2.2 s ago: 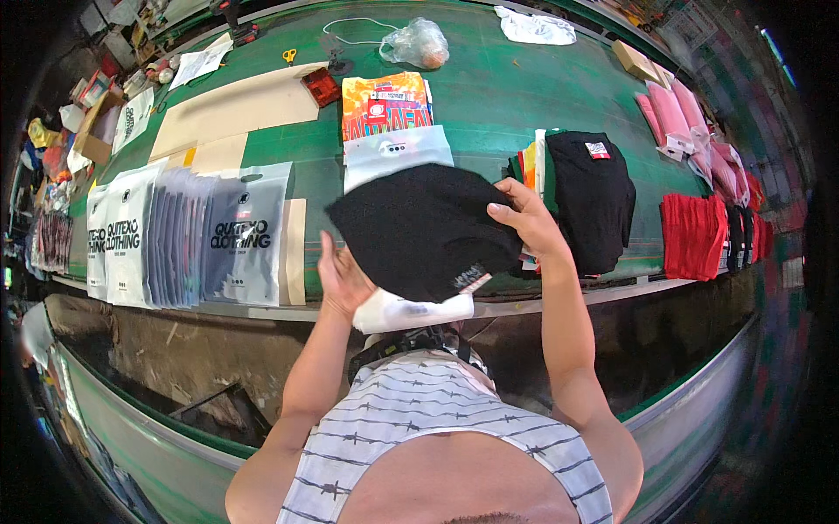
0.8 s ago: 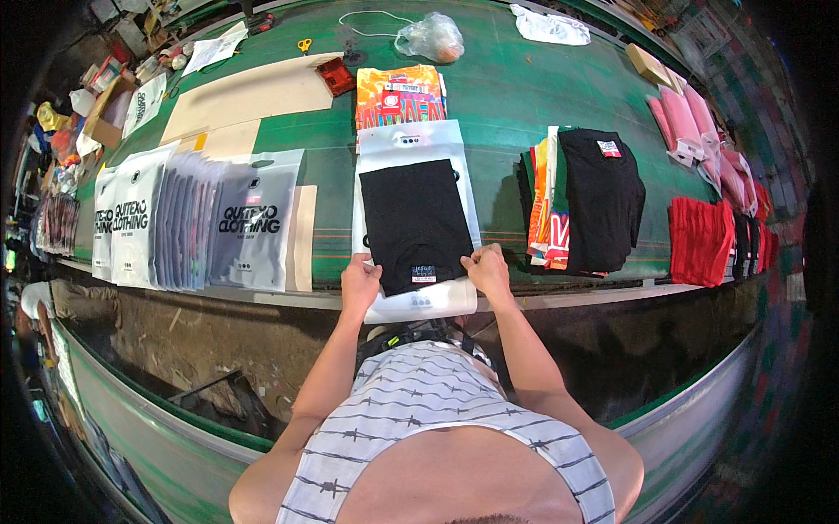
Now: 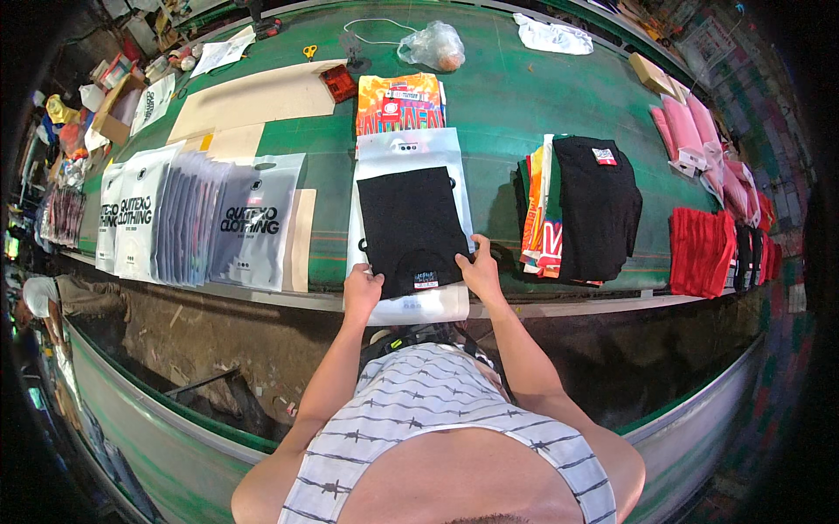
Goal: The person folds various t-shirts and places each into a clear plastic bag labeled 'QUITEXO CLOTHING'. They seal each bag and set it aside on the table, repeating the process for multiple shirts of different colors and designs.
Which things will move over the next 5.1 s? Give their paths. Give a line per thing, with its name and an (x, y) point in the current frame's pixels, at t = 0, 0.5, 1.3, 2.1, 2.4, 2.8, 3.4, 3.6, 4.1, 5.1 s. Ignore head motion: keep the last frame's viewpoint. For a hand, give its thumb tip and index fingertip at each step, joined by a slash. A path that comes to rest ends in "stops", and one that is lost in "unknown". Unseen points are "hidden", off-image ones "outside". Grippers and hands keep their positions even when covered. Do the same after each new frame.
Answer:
black t-shirt with grey neck print: (412, 228) (412, 227) (410, 225) (439, 177) (443, 185) (443, 185) (449, 187) (431, 244) (420, 163) (418, 181)
frosted QUITEXO plastic bag: (408, 153) (408, 153) (408, 153) (402, 200) (404, 202) (405, 201) (405, 200) (403, 189) (404, 199) (402, 206)
left hand: (381, 276)/(370, 268) (385, 270)/(375, 262) (398, 270)/(371, 240) (401, 273)/(400, 259) (403, 269)/(400, 260) (400, 262)/(408, 260) (386, 254)/(391, 252) (393, 243)/(403, 230) (396, 264)/(413, 255) (389, 264)/(397, 256)
right hand: (458, 258)/(475, 238) (455, 263)/(451, 258) (444, 263)/(443, 250) (462, 232)/(464, 221) (462, 238)/(466, 229) (464, 237)/(468, 228) (490, 243)/(489, 228) (501, 286)/(496, 265) (467, 220)/(464, 202) (455, 216)/(453, 203)

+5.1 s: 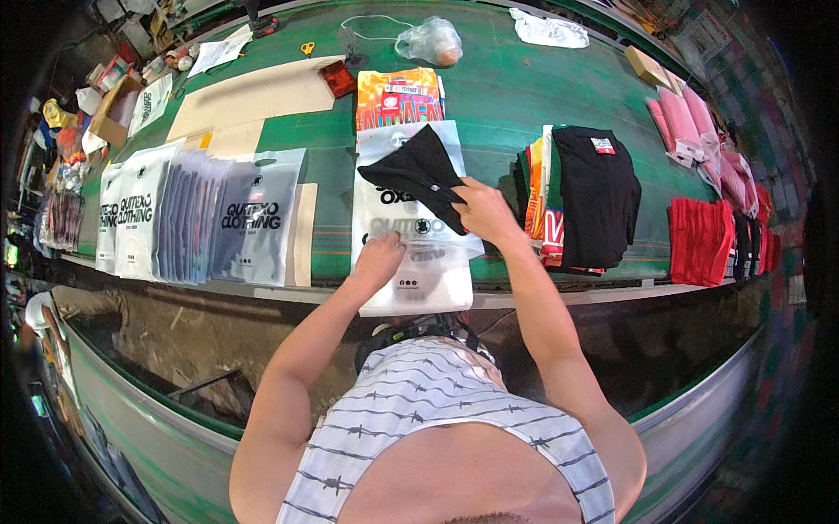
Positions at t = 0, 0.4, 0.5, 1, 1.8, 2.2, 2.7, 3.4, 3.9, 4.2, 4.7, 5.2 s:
black t-shirt with grey neck print: (419, 173) (434, 255) (438, 262) (466, 245) (456, 234) (452, 216) (434, 203) (434, 215) (431, 216) (433, 215) (430, 212) (484, 101)
frosted QUITEXO plastic bag: (404, 199) (414, 180) (415, 180) (416, 181) (418, 186) (448, 183) (434, 203) (437, 221) (435, 224) (437, 224) (434, 218) (485, 99)
left hand: (391, 257)/(400, 249) (406, 246)/(412, 214) (406, 241)/(411, 208) (403, 258)/(409, 213) (409, 240)/(440, 197) (425, 238)/(464, 194) (438, 278)/(470, 245) (438, 317)/(459, 297) (395, 247)/(380, 237) (401, 245)/(373, 229) (402, 226)/(399, 219) (406, 248)/(410, 238)
right hand: (458, 208)/(455, 194) (506, 281)/(503, 259) (509, 286)/(506, 264) (516, 276)/(521, 260) (483, 260)/(489, 252) (463, 237)/(464, 226) (438, 263)/(437, 247) (424, 271)/(418, 243) (422, 279)/(414, 250) (438, 321)/(430, 307) (437, 266)/(432, 239) (522, 101)/(518, 79)

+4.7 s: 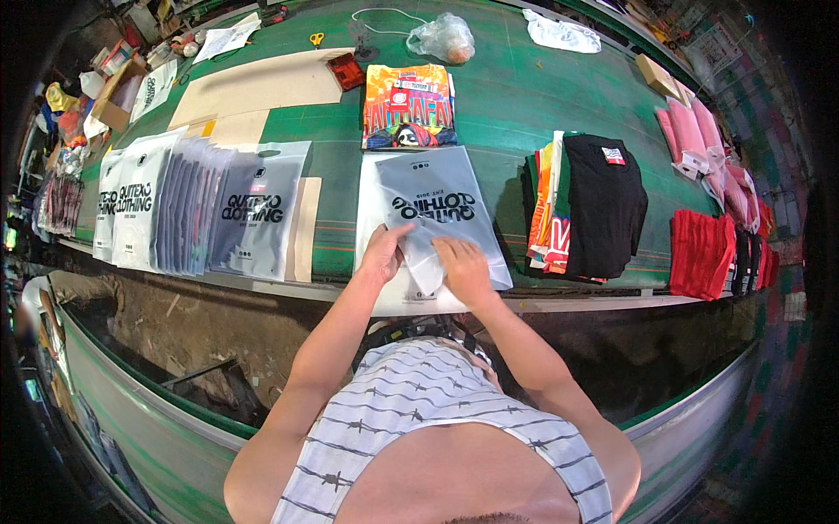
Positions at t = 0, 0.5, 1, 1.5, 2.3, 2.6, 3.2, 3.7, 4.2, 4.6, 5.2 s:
black t-shirt with grey neck print: (435, 212) (499, 104) (493, 201) (457, 235) (440, 257) (440, 257) (438, 253) stops
frosted QUITEXO plastic bag: (439, 219) (496, 102) (500, 192) (456, 222) (440, 248) stops
left hand: (406, 225)/(404, 218) (409, 247)/(413, 237) (449, 243)/(424, 196) (414, 251)/(412, 224) (407, 184)/(395, 173) (403, 183)/(389, 171) (410, 186)/(405, 177) (404, 184)/(404, 183) (400, 181)/(398, 180) (397, 179)/(395, 178) (391, 220)/(376, 202)
right hand: (440, 267)/(436, 240) (538, 108)/(534, 85) (532, 151)/(532, 144) (500, 154)/(493, 150) (492, 206)/(507, 199) (494, 202)/(508, 191) (431, 183)/(431, 138) (408, 186)/(404, 167) (454, 188)/(449, 175) (493, 198)/(487, 190) (485, 231)/(511, 212)

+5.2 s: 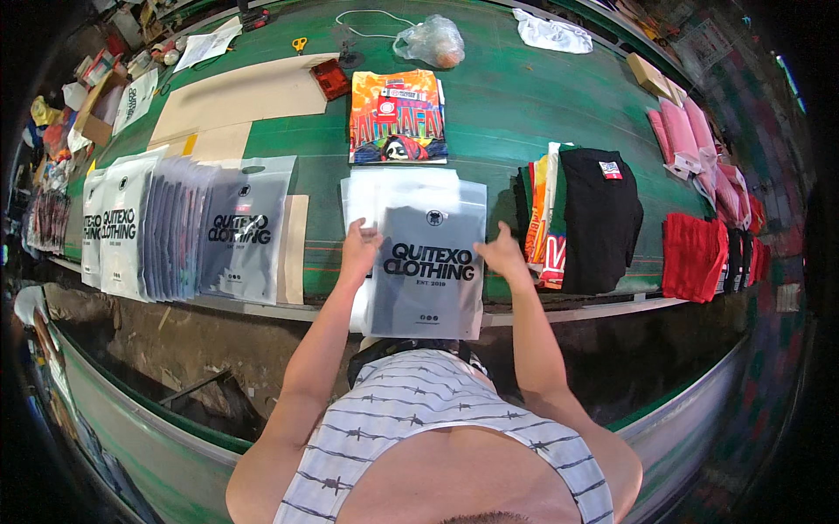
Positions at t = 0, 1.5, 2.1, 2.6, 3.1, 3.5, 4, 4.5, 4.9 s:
black t-shirt with grey neck print: (426, 269) (456, 279) (341, 262) (231, 243) (244, 241) (238, 235) stops
frosted QUITEXO plastic bag: (427, 259) (460, 267) (343, 252) (232, 235) (245, 234) (240, 229) stops
frosted QUITEXO plastic bag: (364, 207) (364, 207) (364, 207) (364, 207) (364, 207) (364, 207) (415, 251) stops
left hand: (381, 236)/(365, 217) (389, 281)/(403, 264) (305, 291)/(306, 242) (218, 275)/(207, 247) (241, 283)/(234, 254) (249, 276)/(244, 248) (343, 289)/(340, 263) (366, 286)/(352, 261) (367, 283)/(352, 260)
right hand: (478, 244)/(503, 222) (483, 285)/(503, 231) (385, 252)/(411, 215) (279, 251)/(297, 219) (285, 255)/(291, 236) (297, 253)/(302, 240) (459, 278)/(471, 271) (460, 268)/(470, 264) (466, 264)/(473, 264)

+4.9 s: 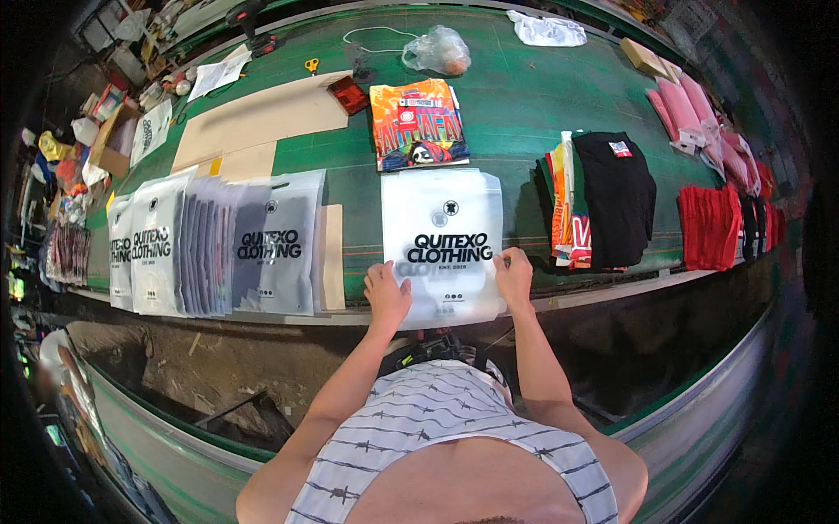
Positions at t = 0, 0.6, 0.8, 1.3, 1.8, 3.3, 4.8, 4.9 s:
frosted QUITEXO plastic bag: (444, 246) (445, 231) (443, 233) (440, 209) (439, 201) (429, 161) stops
black t-shirt with red tag: (615, 199) (615, 199) (615, 199) (615, 199) (615, 199) (625, 199) (441, 216) (440, 236)
left hand: (404, 283)/(388, 263) (427, 281)/(433, 266) (415, 285)/(409, 263) (368, 220)/(359, 189) (407, 256)/(406, 247) (584, 265)/(585, 259) (369, 232)/(408, 226) (394, 245)/(411, 240)
right hand: (498, 256)/(504, 255) (479, 260)/(481, 255) (475, 273)/(472, 267) (491, 275)/(488, 271) (423, 265)/(412, 276) (637, 246)/(645, 239) (503, 227)/(502, 215) (488, 241)/(495, 223)

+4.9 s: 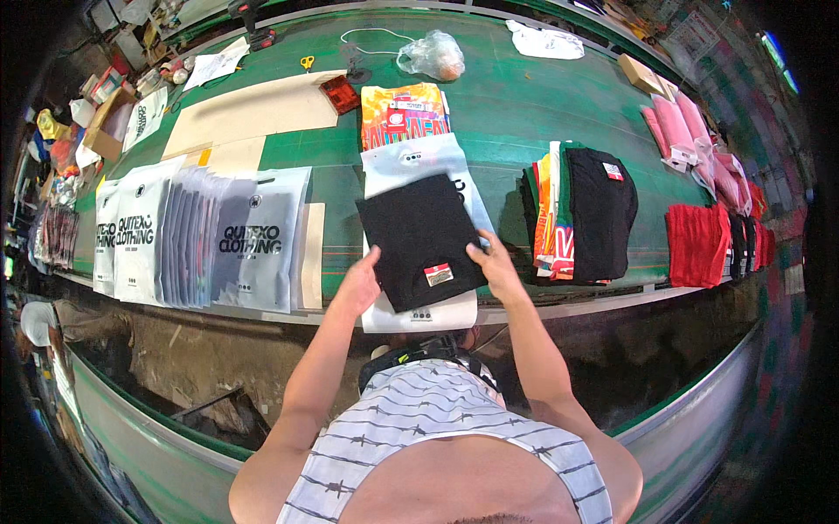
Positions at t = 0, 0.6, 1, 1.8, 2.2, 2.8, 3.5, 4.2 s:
frosted QUITEXO plastic bag: (413, 162) (413, 162) (413, 162) (442, 216) (455, 219) (468, 207) (514, 240) (545, 247)
black t-shirt with red tag: (422, 241) (414, 233) (413, 228) (457, 197) (463, 196) (451, 295) (487, 285) (488, 268)
left hand: (375, 247)/(393, 243) (410, 275)/(400, 258) (414, 265)/(392, 246) (420, 275)/(418, 271) (413, 284)/(418, 279) (419, 268)/(425, 251) (408, 279)/(447, 240) (446, 274)/(500, 227)
right hand: (470, 248)/(478, 231) (437, 287)/(445, 264) (435, 279)/(437, 267) (480, 245)/(481, 236) (492, 241)/(493, 231) (535, 323)/(530, 305) (531, 303)/(531, 292) (509, 280)/(511, 267)

